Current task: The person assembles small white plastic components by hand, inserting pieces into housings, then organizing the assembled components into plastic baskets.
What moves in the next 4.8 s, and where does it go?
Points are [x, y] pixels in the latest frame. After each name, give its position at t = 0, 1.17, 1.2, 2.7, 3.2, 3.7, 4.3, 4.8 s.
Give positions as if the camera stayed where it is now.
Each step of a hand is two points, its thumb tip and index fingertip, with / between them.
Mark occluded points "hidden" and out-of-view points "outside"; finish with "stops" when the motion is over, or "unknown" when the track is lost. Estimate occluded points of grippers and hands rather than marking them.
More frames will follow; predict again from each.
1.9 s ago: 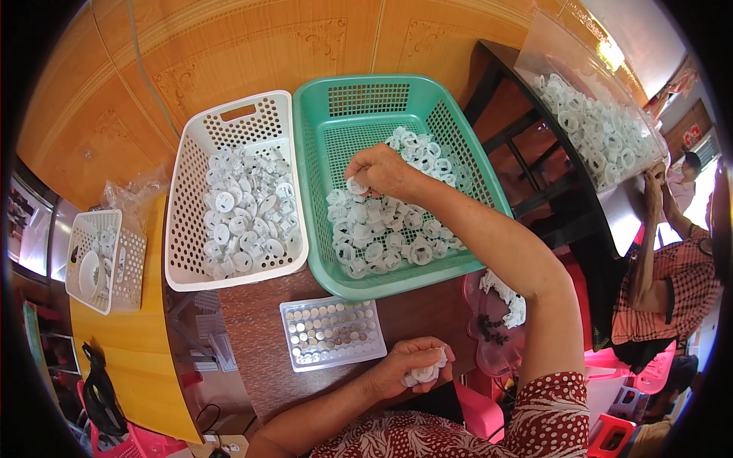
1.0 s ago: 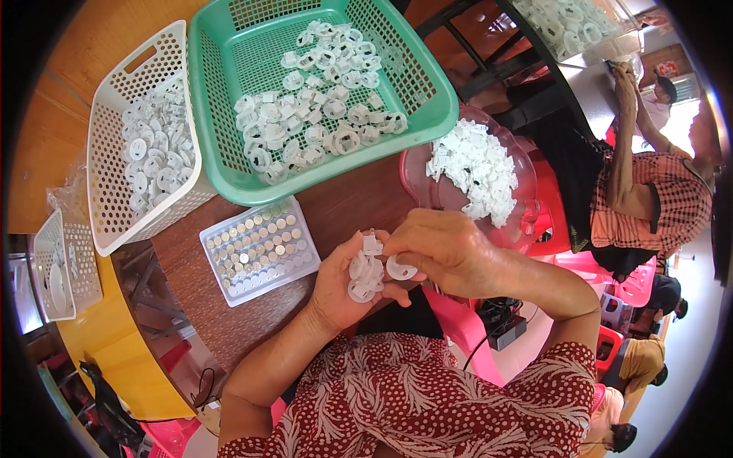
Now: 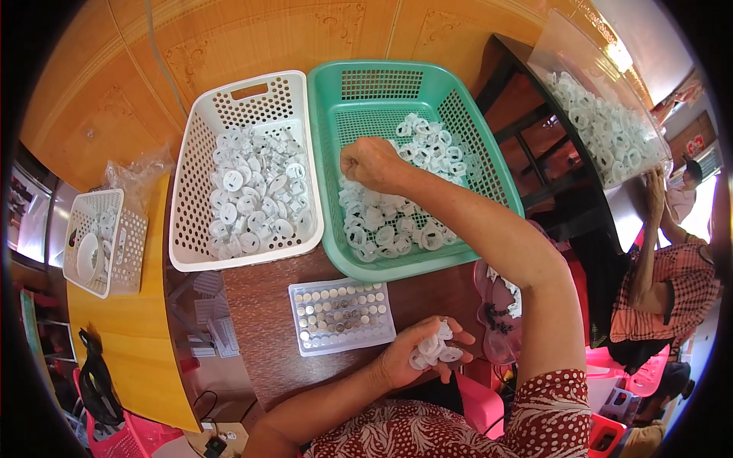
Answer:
round white plastic housing: hidden [473, 307] [475, 315] [449, 357] stops
round white plastic housing: hidden hidden hidden hidden hidden [392, 174] [447, 230] [463, 330]
left hand: [432, 319]/[458, 328] [424, 317]/[455, 329] [419, 317]/[452, 328] [410, 315]/[445, 325] [425, 319]/[457, 333] [427, 323]/[458, 337] [427, 320]/[456, 333] [425, 315]/[460, 324]
right hand: [353, 172]/[352, 173] [484, 306]/[479, 291] [483, 323]/[482, 305] [466, 364]/[457, 349] [356, 173]/[355, 173] [397, 167]/[391, 163] [451, 218]/[440, 209] [471, 315]/[464, 308]

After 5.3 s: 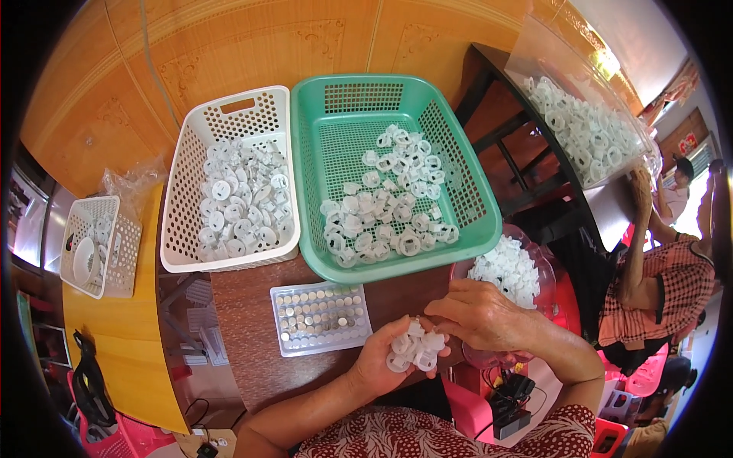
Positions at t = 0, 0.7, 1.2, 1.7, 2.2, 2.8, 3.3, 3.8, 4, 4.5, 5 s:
bunch of white plastic housings: [413, 348] [421, 361] stops
round white plastic housing: [433, 341] [441, 356] [437, 353] hidden hidden hidden hidden hidden hidden hidden hidden
round white plastic housing: hidden hidden hidden hidden hidden hidden [353, 194] [355, 197] [356, 192] [353, 168] [326, 141]
left hand: [400, 318]/[431, 326] [417, 332]/[443, 344] [413, 332]/[440, 340] [414, 327]/[441, 334] [422, 342]/[438, 337] stops
right hand: [443, 328]/[437, 315] [330, 200]/[335, 199] [364, 197]/[368, 197] [439, 324]/[440, 319] [428, 332]/[431, 325] [353, 186]/[354, 181] [357, 186]/[357, 189] [359, 196]/[352, 197] [360, 186]/[356, 187] [360, 161]/[357, 164] [370, 153]/[368, 152]

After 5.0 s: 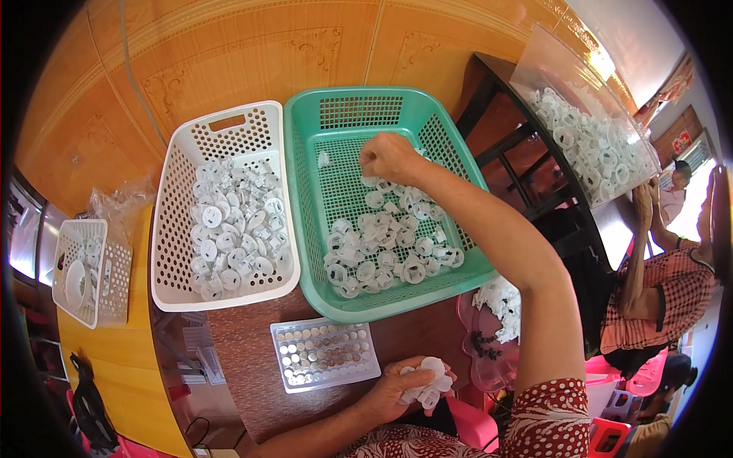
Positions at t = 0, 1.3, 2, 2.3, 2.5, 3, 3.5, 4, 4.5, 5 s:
bunch of white plastic housings: [426, 382] [425, 382] [425, 383] [434, 394] [430, 416] [331, 135] [337, 154] [341, 167] [344, 178] [344, 177]
round white plastic housing: [433, 368] [432, 367] [431, 367] [440, 378] [424, 389] [340, 100] hidden hidden hidden hidden
round white plastic housing: hidden hidden [397, 206] [434, 270] [464, 310] [364, 134] [374, 131] [381, 129] stops
left hand: [429, 372]/[445, 368] [428, 372]/[446, 366] [428, 373]/[445, 368] [435, 383]/[454, 379] [418, 398]/[447, 389] [347, 106]/[344, 122] [333, 120]/[312, 111] [357, 192]/[381, 166] [361, 164]/[358, 165] [347, 165]/[343, 167]
right hand: [370, 170]/[368, 169] [375, 190]/[373, 187] [394, 197]/[389, 203] [429, 258]/[423, 263] [459, 290]/[452, 295] [370, 130]/[364, 137] [327, 125]/[333, 132] [398, 137]/[394, 136] [405, 140]/[401, 141] [405, 147]/[403, 147]

